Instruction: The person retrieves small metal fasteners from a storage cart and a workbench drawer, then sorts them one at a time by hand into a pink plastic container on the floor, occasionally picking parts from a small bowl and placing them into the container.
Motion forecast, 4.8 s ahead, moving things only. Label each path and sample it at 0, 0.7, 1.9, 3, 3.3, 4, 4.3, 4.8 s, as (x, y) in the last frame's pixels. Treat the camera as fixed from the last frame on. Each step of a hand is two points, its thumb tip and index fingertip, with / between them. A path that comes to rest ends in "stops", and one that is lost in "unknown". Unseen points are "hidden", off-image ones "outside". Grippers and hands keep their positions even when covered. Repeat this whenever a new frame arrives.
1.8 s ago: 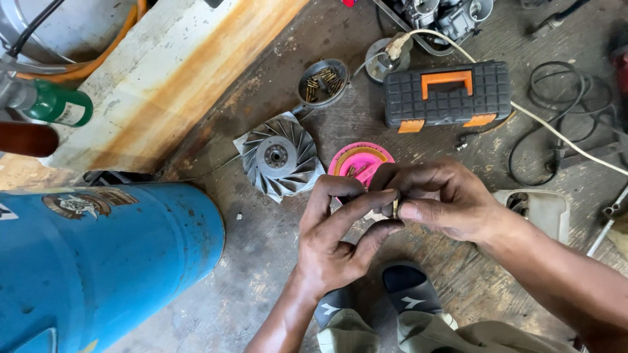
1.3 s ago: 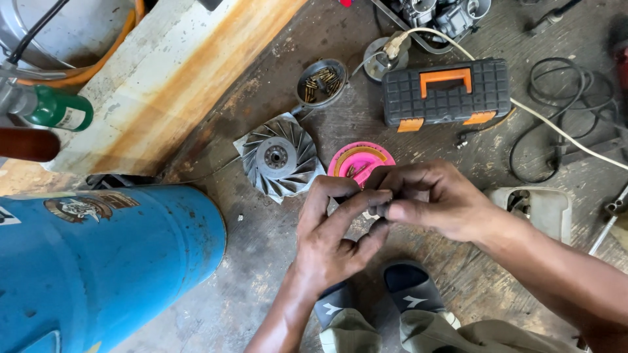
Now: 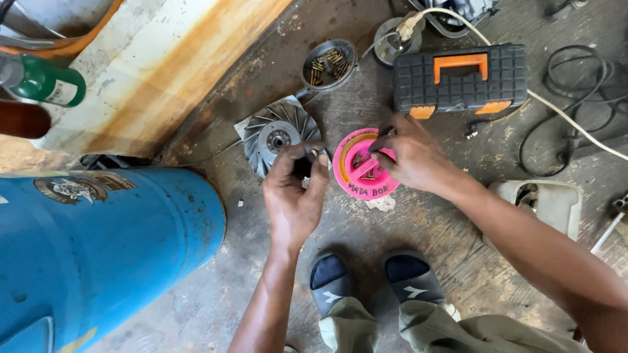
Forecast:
handful of small brass parts: (361, 161) (361, 161) (361, 161) hidden hidden hidden hidden (379, 151)
right hand: (379, 156)/(378, 152) (378, 161)/(379, 156) (375, 157)/(372, 158) (362, 162)/(365, 160) (363, 161)/(368, 154) (367, 167)/(374, 166) (360, 168)/(374, 163) (373, 139)/(374, 144)

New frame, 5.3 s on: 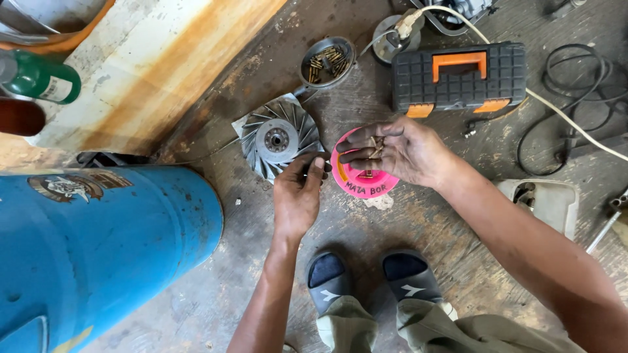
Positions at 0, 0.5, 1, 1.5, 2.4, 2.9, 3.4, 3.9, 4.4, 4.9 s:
handful of small brass parts: (376, 146) (368, 152) (368, 165) (359, 150) hidden hidden outside hidden hidden hidden
left hand: (319, 162)/(324, 157) (363, 172)/(359, 150) (364, 170)/(361, 158) (352, 156)/(348, 151) unknown
right hand: (386, 128)/(351, 138) (375, 153)/(349, 133) (365, 155)/(337, 128) (383, 151)/(370, 156) unknown

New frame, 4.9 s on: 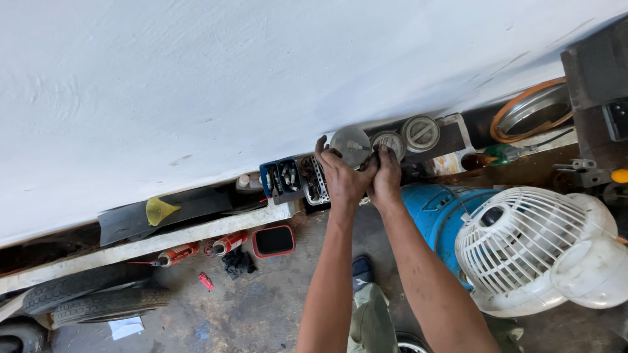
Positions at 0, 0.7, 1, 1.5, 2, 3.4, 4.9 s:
translucent plastic jar with lid: (350, 146) (351, 146) (353, 145) (354, 142) (351, 145) (354, 141) (379, 146)
left hand: (374, 154)/(341, 150) (373, 151)/(337, 152) (372, 156)/(345, 155) (378, 154)/(347, 152) (372, 152)/(339, 149) (363, 156)/(339, 143) outside
right hand: (385, 148)/(377, 149) (384, 144)/(377, 146) (386, 146)/(379, 149) (388, 142)/(380, 147) (385, 146)/(377, 148) (360, 159)/(370, 132) unknown

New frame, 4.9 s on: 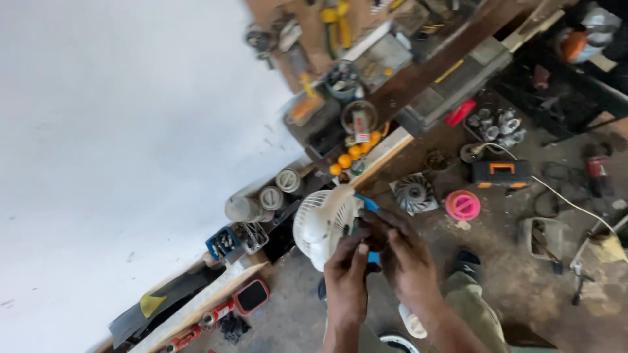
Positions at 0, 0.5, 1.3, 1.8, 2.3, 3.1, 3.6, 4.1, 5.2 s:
left hand: (364, 247)/(372, 237) (617, 198)/(598, 179) (543, 134)/(534, 136) (499, 102)/(500, 108) (433, 78)/(436, 76) (420, 123)/(428, 123) (495, 162)/(504, 168) (457, 172)/(459, 176) (439, 209)/(439, 207)
right hand: (394, 235)/(379, 212) outside (548, 143)/(555, 135) (514, 113)/(515, 104) (469, 52)/(477, 44) (469, 6)/(466, 2) (533, 155)/(526, 145) (554, 189)/(551, 186) (451, 224)/(454, 222)

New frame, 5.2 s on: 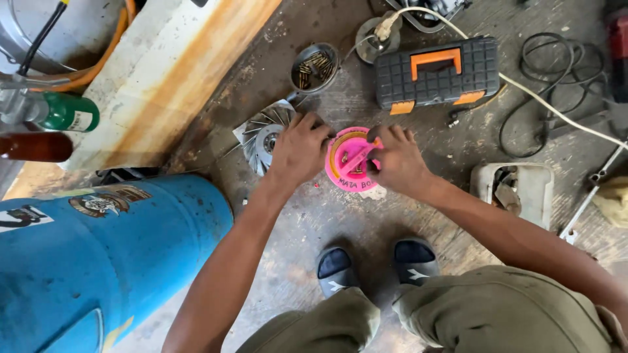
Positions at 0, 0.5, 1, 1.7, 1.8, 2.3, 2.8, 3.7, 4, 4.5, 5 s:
left hand: (330, 144)/(329, 138) (332, 154)/(332, 149) (337, 162)/(338, 157) (340, 146)/(340, 145) (340, 150)/(337, 144) (346, 169)/(344, 167) (347, 166)/(345, 161) (348, 155)/(347, 153) (353, 153)/(353, 150) (338, 142)/(349, 137) (346, 147)/(362, 141)
right hand: (367, 165)/(372, 158) (374, 160)/(372, 160) (359, 165)/(366, 161) (363, 164)/(366, 153) (360, 164)/(366, 155) (362, 164)/(363, 157) (383, 138)/(382, 141) (370, 151)/(370, 148) (375, 139)/(367, 137) (369, 160)/(367, 141) (392, 142)/(374, 135)

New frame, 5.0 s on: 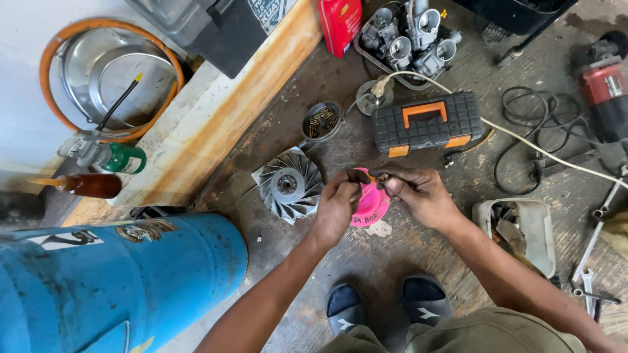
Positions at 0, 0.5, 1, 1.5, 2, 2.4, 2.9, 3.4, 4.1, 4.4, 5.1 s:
left hand: (353, 185)/(367, 181) (394, 194)/(398, 177) (380, 191)/(388, 175) (376, 180)/(377, 167) (324, 131)/(324, 114) (247, 99)/(249, 48) unknown
right hand: (391, 182)/(376, 176) (394, 188)/(381, 189) (388, 187)/(378, 189) (384, 176)/(382, 175) (335, 126)/(334, 119) (272, 74)/(292, 77) unknown

